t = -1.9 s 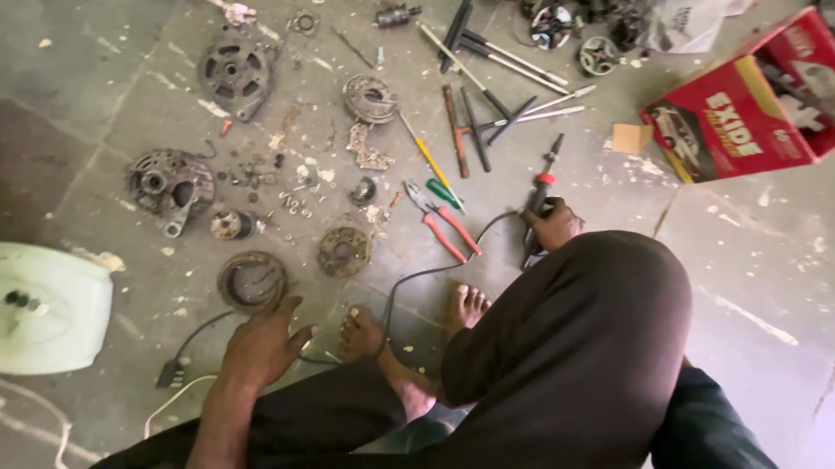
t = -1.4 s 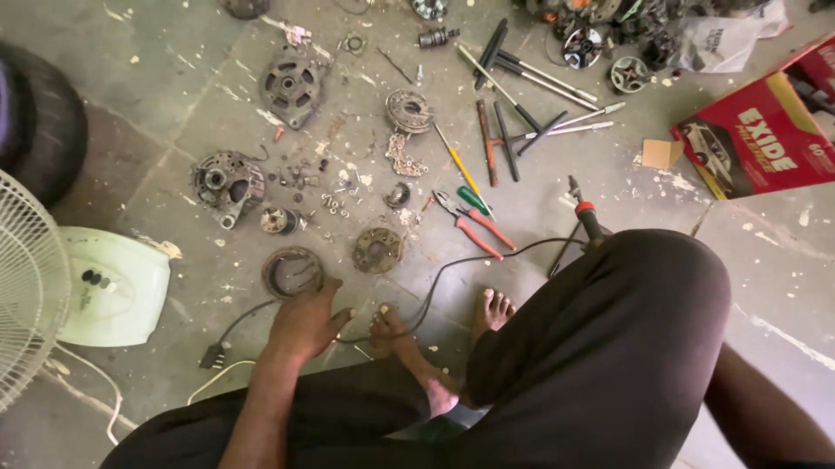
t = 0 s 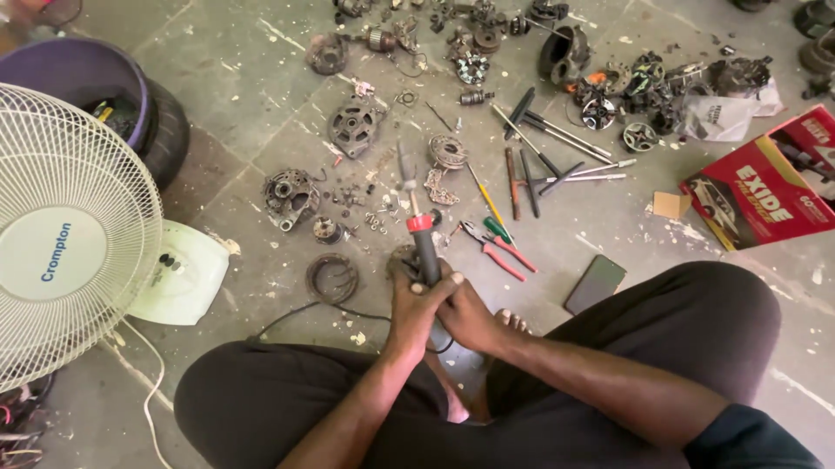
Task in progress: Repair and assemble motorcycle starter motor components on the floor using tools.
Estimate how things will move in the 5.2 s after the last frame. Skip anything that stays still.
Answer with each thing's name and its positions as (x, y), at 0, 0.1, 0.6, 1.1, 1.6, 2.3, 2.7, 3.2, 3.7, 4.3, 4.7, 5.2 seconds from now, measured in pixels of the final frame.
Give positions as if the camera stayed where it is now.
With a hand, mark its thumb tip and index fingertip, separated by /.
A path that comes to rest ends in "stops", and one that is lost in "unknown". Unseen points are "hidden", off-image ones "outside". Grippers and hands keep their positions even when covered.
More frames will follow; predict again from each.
soldering iron with red and black handle: (420, 228) (413, 230) (361, 194) outside outside (262, 371) (276, 347) (260, 349) (259, 358) (300, 304) stops
left hand: (454, 275)/(432, 255) (445, 270)/(424, 253) (368, 243)/(348, 236) outside outside (261, 410)/(243, 398) (282, 376)/(264, 364) (264, 377)/(243, 366) (263, 392)/(245, 371) (208, 302)/(183, 291) (388, 268)/(366, 228) (414, 309)/(401, 254)
right hand: (426, 291)/(424, 272) (430, 296)/(430, 283) (428, 304)/(419, 281) (439, 281)/(438, 272) (451, 278)/(456, 272) (456, 300)/(452, 286) (552, 291)/(548, 276) (595, 289)/(589, 275) (525, 300)/(517, 278) (589, 193)/(591, 160) (531, 254)/(509, 218) (546, 259)/(531, 228)

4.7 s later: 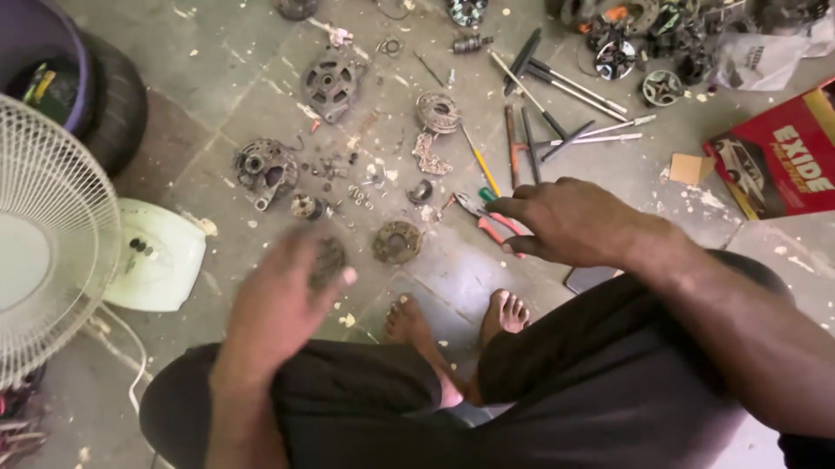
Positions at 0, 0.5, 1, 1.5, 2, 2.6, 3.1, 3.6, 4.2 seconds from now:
left hand: (346, 278)/(320, 231) (383, 316)/(368, 253) (388, 319)/(375, 260) (393, 316)/(382, 256) (394, 313)/(381, 255) (393, 313)/(379, 259) (390, 313)/(377, 257) (389, 313)/(375, 257) (401, 251)/(395, 223)
right hand: (513, 256)/(490, 211) (532, 258)/(516, 220) (523, 267)/(504, 230) (528, 248)/(512, 233) (533, 257)/(513, 243) (536, 250)/(511, 237) (533, 249)/(502, 236) (523, 249)/(503, 240) (460, 225)/(433, 205)

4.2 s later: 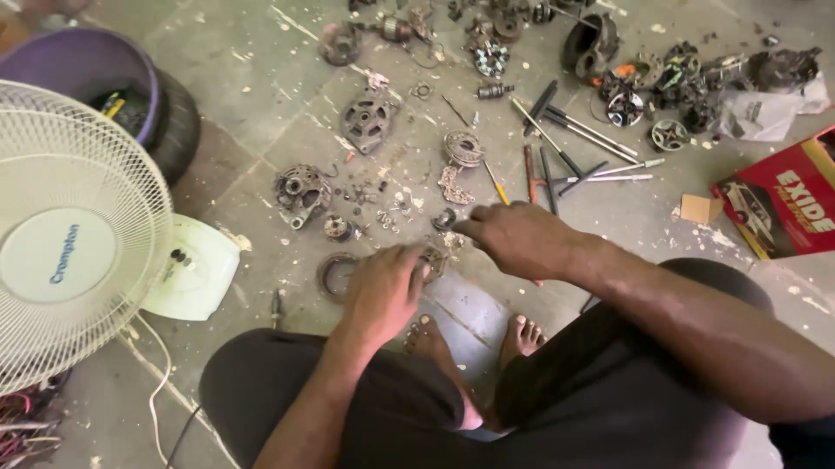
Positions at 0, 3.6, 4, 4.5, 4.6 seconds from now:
curved metal rectifier plate: hidden (452, 62) (469, 30) (452, 266) (434, 302)
right hand: (482, 245)/(456, 226) (459, 72)/(456, 57) (474, 47)/(471, 32) (479, 313)/(469, 268) (453, 354)/(451, 305)

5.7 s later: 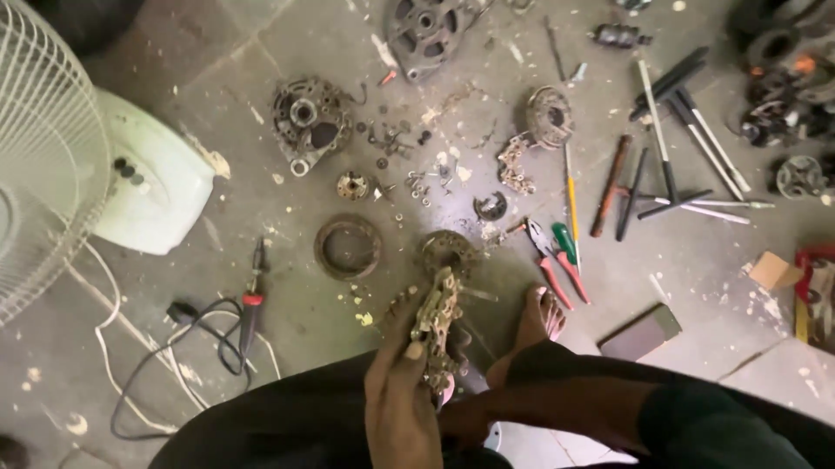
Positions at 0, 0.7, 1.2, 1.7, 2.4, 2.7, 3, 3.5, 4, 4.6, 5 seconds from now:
curved metal rectifier plate: (438, 328) (432, 379) (453, 371) (519, 383) (491, 322) (503, 331) (518, 323) (498, 300) (558, 313) (465, 288) (483, 331)
green screwdriver handle: (565, 244) (565, 244) (565, 244) (565, 244) (565, 244) (565, 244) (577, 225) (612, 211) (602, 304) (505, 263) (515, 325)
yellow-sleeved screwdriver shaft: (571, 208) (571, 208) (571, 208) (571, 208) (571, 208) (571, 208) (590, 183) (629, 176) (684, 253) (697, 284) outside
left hand: (410, 346)/(420, 299) (403, 385)/(432, 333) (420, 342)/(448, 341) (479, 368)/(504, 352) (471, 316)/(455, 299) (480, 323)/(485, 310) (494, 313)/(506, 300) (479, 292)/(488, 269) (593, 343)/(561, 261) (507, 322)/(440, 228) (510, 396)/(450, 255)
right hand: (468, 458)/(447, 448) (469, 453)/(463, 446) (480, 445)/(466, 403) (664, 406)/(656, 372) (703, 314)/(701, 298) (656, 269)/(653, 260) (574, 212)/(593, 190) (616, 195)/(610, 195) (644, 299)/(633, 279) (703, 306)/(677, 278) outside

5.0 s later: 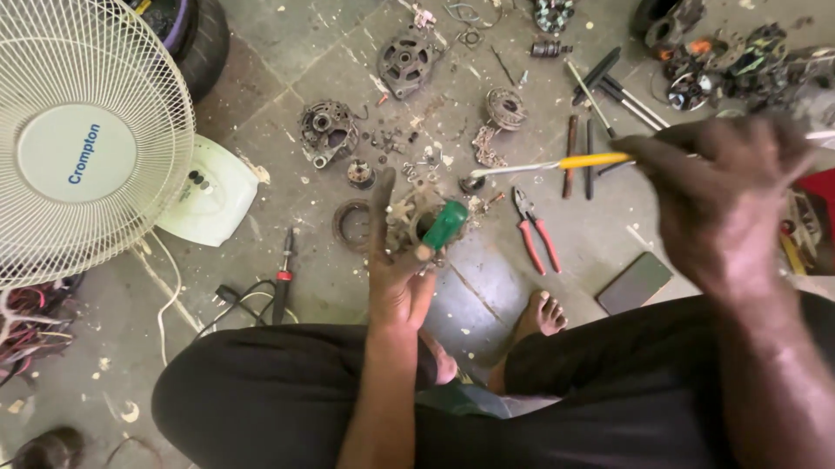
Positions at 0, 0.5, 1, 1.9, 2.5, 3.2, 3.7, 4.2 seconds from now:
curved metal rectifier plate: (415, 219) (400, 235) (378, 235) (401, 241) (414, 240) (439, 244) (351, 190) (324, 191)
green screwdriver handle: (444, 225) (393, 218) (377, 217) (414, 226) (430, 229) (509, 211) (541, 256) (562, 239)
yellow-sleeved screwdriver shaft: (600, 159) (525, 212) (511, 240) (500, 243) (503, 241) (629, 181) (518, 176) (498, 167)
left hand: (432, 252)/(392, 176) (379, 231)/(378, 203) (378, 229)/(348, 209) (427, 238)/(371, 201) (440, 237)/(396, 203) (427, 240)/(421, 194) (317, 163)/(360, 163) (293, 173)/(330, 156)
right hand: (633, 154)/(627, 138) (560, 229)/(549, 207) (549, 252)/(531, 233) (533, 259)/(513, 234) (507, 264)/(507, 252) (586, 185)/(566, 182) (535, 210)/(528, 176) (546, 247)/(539, 215)

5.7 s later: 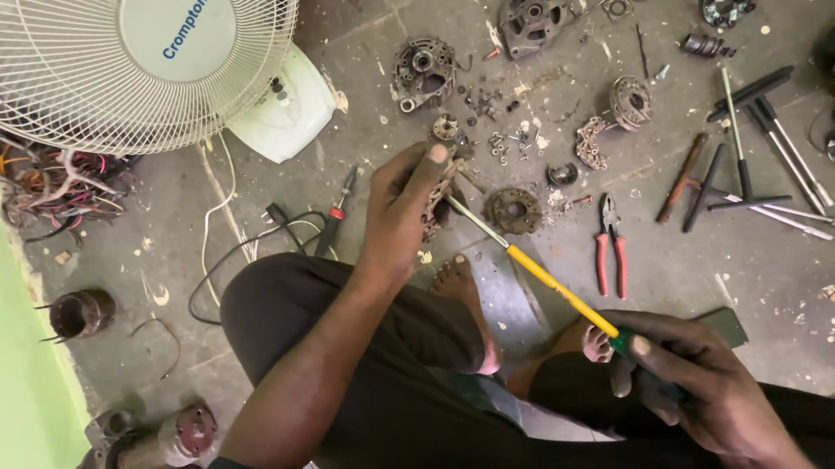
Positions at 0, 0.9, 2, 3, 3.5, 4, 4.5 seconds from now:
curved metal rectifier plate: (437, 193) (441, 189) (449, 194) (455, 190) (447, 187) (448, 190) (458, 194)
green screwdriver handle: (647, 361) (651, 366) (636, 363) (654, 356) (655, 357) (644, 341) (662, 346)
yellow-sleeved screwdriver shaft: (560, 289) (560, 290) (555, 291) (567, 278) (565, 281) (561, 273) (574, 281)
left hand: (437, 153)/(455, 167) (435, 154)/(450, 176) (449, 163)/(474, 163) (456, 150)/(469, 172) (446, 153)/(458, 168) (446, 153)/(465, 160) (457, 158)/(469, 184)
right hand: (640, 345)/(600, 323) (639, 341)/(602, 327) (615, 355)/(596, 318) (620, 353)/(616, 303) (622, 348)/(621, 308) (631, 341)/(631, 307) (630, 343)/(628, 308)

